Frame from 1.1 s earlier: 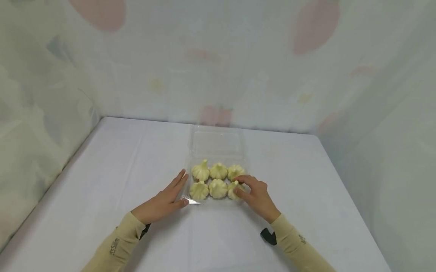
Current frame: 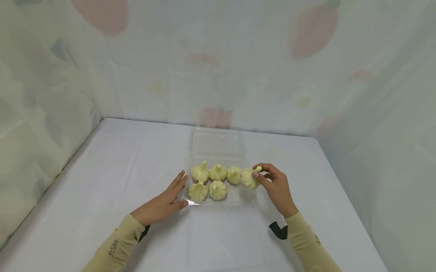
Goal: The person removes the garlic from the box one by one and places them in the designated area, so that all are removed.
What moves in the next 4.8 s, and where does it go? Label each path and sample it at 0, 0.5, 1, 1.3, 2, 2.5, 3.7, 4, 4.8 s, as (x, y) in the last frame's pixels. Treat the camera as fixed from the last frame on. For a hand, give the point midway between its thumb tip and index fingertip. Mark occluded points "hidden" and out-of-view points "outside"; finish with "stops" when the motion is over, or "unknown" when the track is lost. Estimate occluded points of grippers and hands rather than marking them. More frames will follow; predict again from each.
pale garlic bulb: (250, 179) (263, 173) (277, 174) (280, 176) (280, 178) stops
right hand: (249, 172) (263, 166) (277, 166) (280, 168) (279, 172) (278, 172) (278, 173) (279, 173) (281, 165)

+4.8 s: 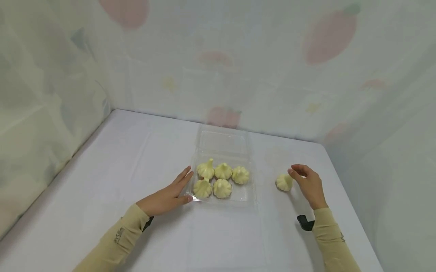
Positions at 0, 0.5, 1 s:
right hand: (287, 169) (283, 161) (271, 158)

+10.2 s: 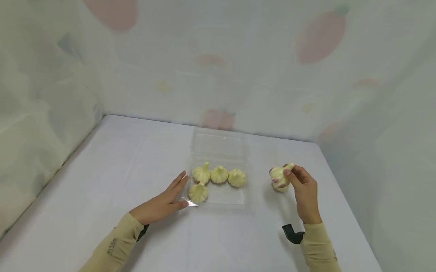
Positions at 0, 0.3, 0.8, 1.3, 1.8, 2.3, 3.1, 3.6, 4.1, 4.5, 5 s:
pale garlic bulb: (280, 177) (286, 178) (291, 181) (290, 187) (286, 195) (284, 198) stops
right hand: (282, 169) (287, 170) (293, 173) (291, 181) (286, 187) (283, 191) stops

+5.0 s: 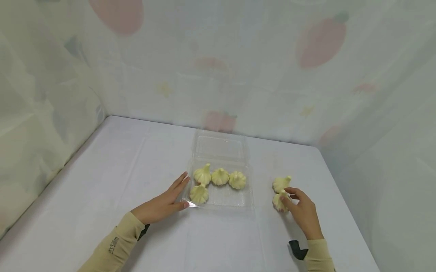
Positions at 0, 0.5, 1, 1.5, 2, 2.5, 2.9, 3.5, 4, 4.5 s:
right hand: (280, 194) (279, 188) (276, 180) (272, 173) (264, 169) (255, 168) (248, 170) (241, 172) (236, 176) (231, 178)

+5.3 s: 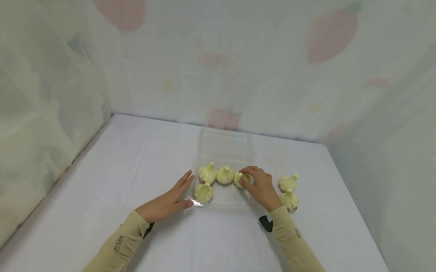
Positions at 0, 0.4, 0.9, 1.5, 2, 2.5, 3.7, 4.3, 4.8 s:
pale garlic bulb: (241, 180) (240, 180) (242, 177) (249, 171) (255, 171) (263, 173) (284, 173) (299, 178) (307, 188)
right hand: (235, 178) (235, 178) (240, 174) (248, 166) (255, 165) (264, 165) (286, 167) (303, 171) (311, 181)

